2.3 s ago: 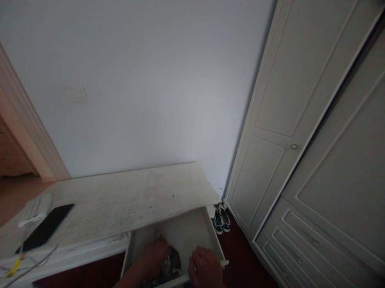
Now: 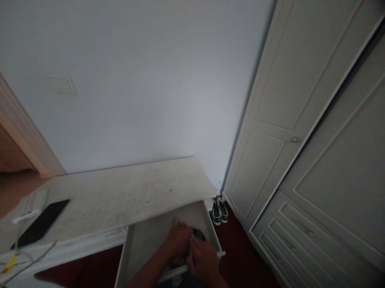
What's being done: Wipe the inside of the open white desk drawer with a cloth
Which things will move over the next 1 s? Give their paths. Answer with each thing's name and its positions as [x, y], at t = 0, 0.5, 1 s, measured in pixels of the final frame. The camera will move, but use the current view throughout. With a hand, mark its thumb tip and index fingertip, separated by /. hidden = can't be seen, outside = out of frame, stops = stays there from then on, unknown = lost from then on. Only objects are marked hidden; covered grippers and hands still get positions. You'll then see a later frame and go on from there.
dark patterned cloth: [185, 241] [176, 247] hidden
left hand: [190, 245]/[192, 238] [185, 252]/[185, 245] unknown

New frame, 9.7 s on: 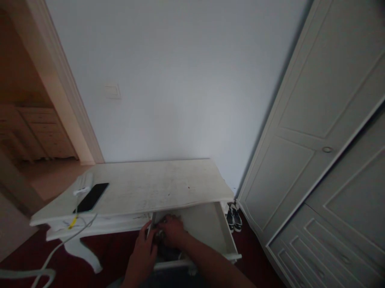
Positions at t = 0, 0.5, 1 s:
dark patterned cloth: [167, 238] [201, 229] [179, 245]
right hand: [161, 241]/[157, 227] [201, 227]/[196, 213] [173, 256]/[168, 240]

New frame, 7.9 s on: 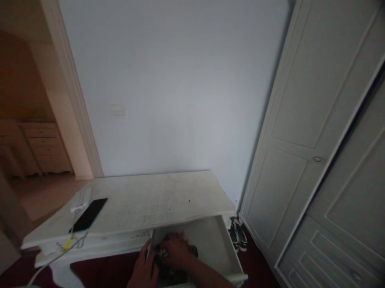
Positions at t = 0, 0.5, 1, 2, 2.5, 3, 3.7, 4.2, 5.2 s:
dark patterned cloth: [173, 259] [205, 246] [179, 259] [188, 260] [193, 245] [199, 260] [200, 243] [196, 259] [205, 250]
left hand: [153, 264]/[158, 253] [152, 262]/[158, 256] [154, 264]/[159, 254] [156, 266]/[159, 258] [153, 264]/[158, 256] [156, 268]/[159, 266] [154, 264]/[159, 258] stops
right hand: [161, 264]/[160, 250] [203, 240]/[199, 227] [170, 272]/[167, 259] [180, 276]/[176, 258] [190, 239]/[186, 227] [191, 272]/[187, 259] [197, 230]/[195, 222] [189, 269]/[182, 248] [201, 263]/[199, 232]

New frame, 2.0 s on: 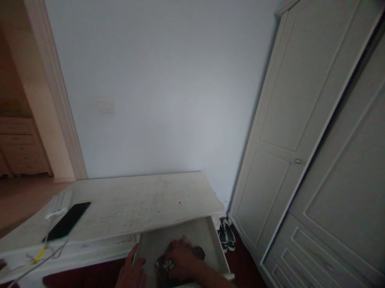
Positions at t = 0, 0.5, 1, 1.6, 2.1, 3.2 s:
dark patterned cloth: [177, 263] [182, 248] [187, 263] [189, 245] [185, 262] [194, 252]
left hand: [143, 272]/[146, 263] [139, 271]/[145, 261] [143, 275]/[146, 272] [140, 270]/[146, 264] stops
right hand: [168, 280]/[164, 262] [179, 242]/[175, 229] [179, 276]/[176, 262] [186, 232]/[185, 224] [177, 272]/[170, 252] [190, 265]/[189, 234]

